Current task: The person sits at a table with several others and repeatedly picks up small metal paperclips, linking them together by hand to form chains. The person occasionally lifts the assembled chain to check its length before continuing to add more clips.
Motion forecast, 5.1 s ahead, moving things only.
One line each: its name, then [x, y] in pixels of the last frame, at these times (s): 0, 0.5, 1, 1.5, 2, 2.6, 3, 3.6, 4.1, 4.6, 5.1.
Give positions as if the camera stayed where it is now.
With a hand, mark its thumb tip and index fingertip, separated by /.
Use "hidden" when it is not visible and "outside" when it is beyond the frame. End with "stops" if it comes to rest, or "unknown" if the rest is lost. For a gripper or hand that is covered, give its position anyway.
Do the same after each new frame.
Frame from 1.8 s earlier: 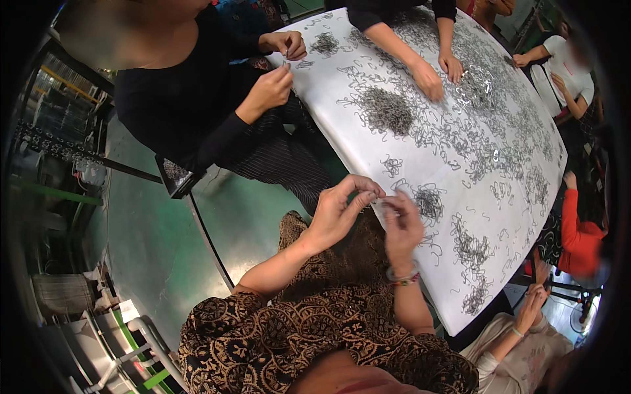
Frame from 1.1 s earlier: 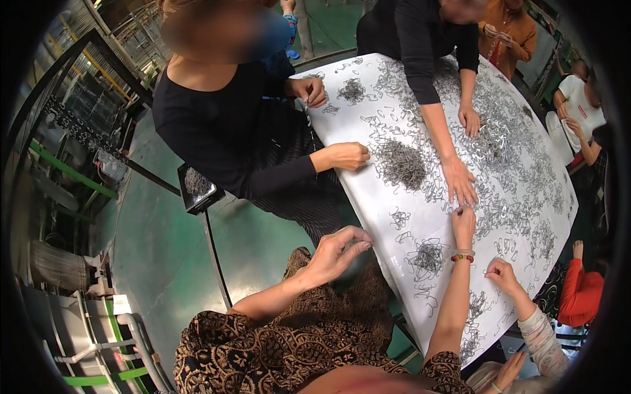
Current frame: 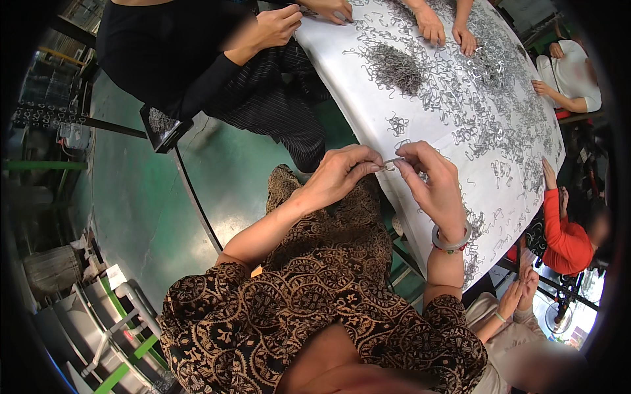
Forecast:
chain of linked metal clips: [385, 166] [367, 172] [360, 176] [381, 158] [376, 163] [354, 139] [359, 136] [371, 155] [368, 173] [370, 171] [373, 171]
left hand: [375, 168]/[379, 161] [357, 73]/[361, 67] [361, 71]/[359, 70] [379, 157]/[379, 149] [377, 151]/[376, 145] [364, 119]/[366, 110] [364, 119]/[364, 112] [364, 159]/[365, 152] [359, 77]/[361, 74] [351, 87]/[350, 89] [368, 165]/[370, 158]
right hand: [400, 166]/[398, 152] [381, 176]/[382, 153] [374, 175]/[375, 168] [389, 158]/[391, 151] [386, 156]/[390, 152] [452, 134]/[455, 127] [443, 133]/[450, 118] [381, 158]/[392, 140] [376, 178]/[385, 168] [378, 173]/[386, 161] [373, 174]/[385, 160]

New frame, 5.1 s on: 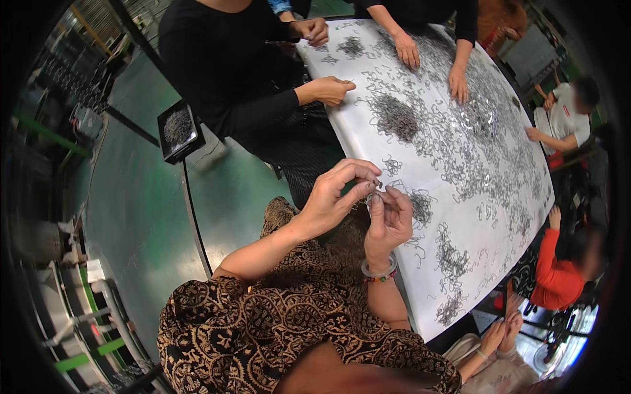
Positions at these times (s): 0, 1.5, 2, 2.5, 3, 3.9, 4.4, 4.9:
chain of linked metal clips: [374, 193] [118, 319] [52, 331] [51, 327] hidden hidden hidden hidden
right hand: [373, 198]/[384, 186] [322, 147]/[323, 148] [315, 145]/[315, 146] [321, 144]/[320, 145] [314, 182]/[310, 175] [454, 194]/[455, 189] [440, 207]/[448, 192] [442, 183]/[449, 179]

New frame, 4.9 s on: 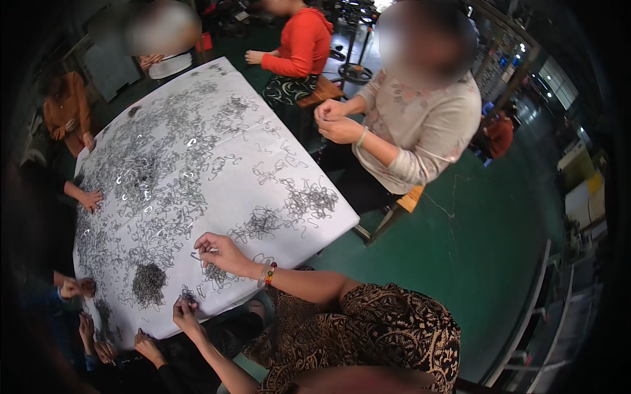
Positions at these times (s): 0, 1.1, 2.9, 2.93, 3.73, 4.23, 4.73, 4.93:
chain of linked metal clips: [195, 256] [212, 299] [220, 321] [218, 321] [238, 343] [249, 358] [236, 344] [238, 339]
left hand: [181, 299]/[184, 297] [208, 310]/[204, 304] [225, 327]/[218, 324] [223, 328]/[214, 324] [159, 309]/[160, 310] [201, 292]/[200, 292] [176, 301]/[170, 304] [162, 303]/[157, 303]
right hand: [202, 256]/[197, 248] [215, 291]/[210, 281] [217, 319]/[211, 313] [217, 319]/[211, 314] [243, 339]/[237, 337] [254, 352]/[247, 352] [242, 341]/[235, 338] [240, 337]/[234, 335]

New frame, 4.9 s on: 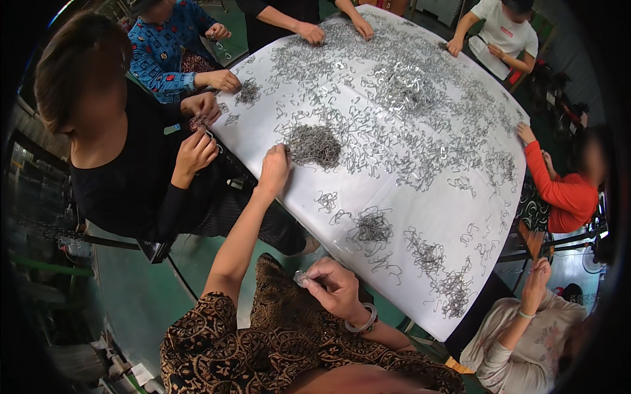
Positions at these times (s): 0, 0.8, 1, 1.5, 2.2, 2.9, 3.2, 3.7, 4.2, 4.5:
chain of linked metal clips: [301, 279] [309, 263] [313, 263] [294, 256] [300, 247] [298, 255] [293, 259] [299, 264] [300, 259] [277, 265]
left hand: [289, 158]/[285, 152] [299, 267]/[297, 261] [306, 263]/[303, 257] [289, 254]/[288, 252] [296, 248]/[294, 240] [301, 181]/[299, 179] [304, 173]/[306, 168] [283, 215]/[285, 214] [290, 253]/[289, 249] [262, 263]/[265, 259]
right hand: [304, 280]/[306, 274] [314, 268]/[320, 261] [314, 268]/[321, 260] [382, 175]/[384, 173] [310, 251]/[312, 249] [303, 255]/[303, 255] [301, 261]/[302, 260] [305, 260]/[306, 259] [313, 253]/[315, 244] [366, 175]/[373, 177]

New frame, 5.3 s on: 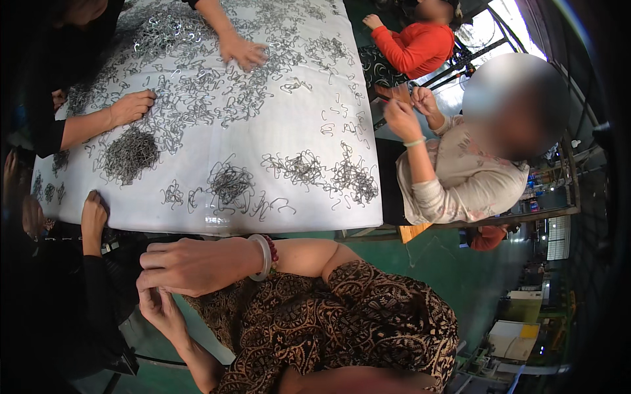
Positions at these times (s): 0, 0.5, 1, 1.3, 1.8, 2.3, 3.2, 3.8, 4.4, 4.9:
chain of linked metal clips: [167, 276] [169, 269] [183, 275] [175, 266] [177, 261] [172, 261] [174, 264] [176, 259] [186, 269] [184, 276]
left hand: [158, 279]/[151, 267] [172, 270]/[165, 262] [121, 179]/[121, 177] [128, 195]/[126, 191] [165, 268]/[162, 262] [173, 264]/[166, 260] [170, 266]/[166, 262] [180, 267]/[168, 257] [124, 179]/[121, 176] [131, 188]/[130, 186]
right hand: [166, 291]/[147, 287] [165, 267]/[155, 264] [187, 267]/[176, 266] [186, 265]/[175, 265] [182, 254]/[177, 246] [183, 212]/[176, 203] [169, 189]/[159, 189] [174, 252]/[168, 253] [192, 255]/[182, 262] [190, 265]/[181, 268]

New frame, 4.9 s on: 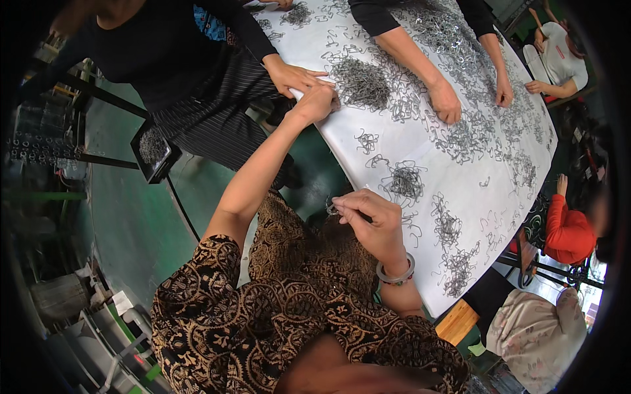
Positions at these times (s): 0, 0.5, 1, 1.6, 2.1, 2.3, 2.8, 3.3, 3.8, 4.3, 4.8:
chain of linked metal clips: [330, 208] [327, 212] [340, 191] [329, 183] [330, 182] [343, 179] [338, 184] [345, 185] [354, 184] [337, 191] [331, 193]
left hand: [335, 105]/[334, 103] [342, 136]/[343, 135] [336, 188]/[336, 181] [322, 178]/[322, 177] [328, 177]/[328, 172] [337, 186]/[337, 175] [335, 111]/[334, 108] [339, 97]/[337, 100] [347, 189]/[347, 178] [332, 183]/[335, 179] [330, 185]/[331, 180]
right hand: [344, 207]/[337, 201] [341, 204]/[337, 195] [343, 191]/[344, 183] [410, 118]/[404, 113] [368, 172]/[376, 149] [348, 182]/[358, 160] [349, 187]/[357, 173] [349, 193]/[358, 180] [358, 189]/[371, 173] [425, 135]/[422, 128] [430, 132]/[428, 121]

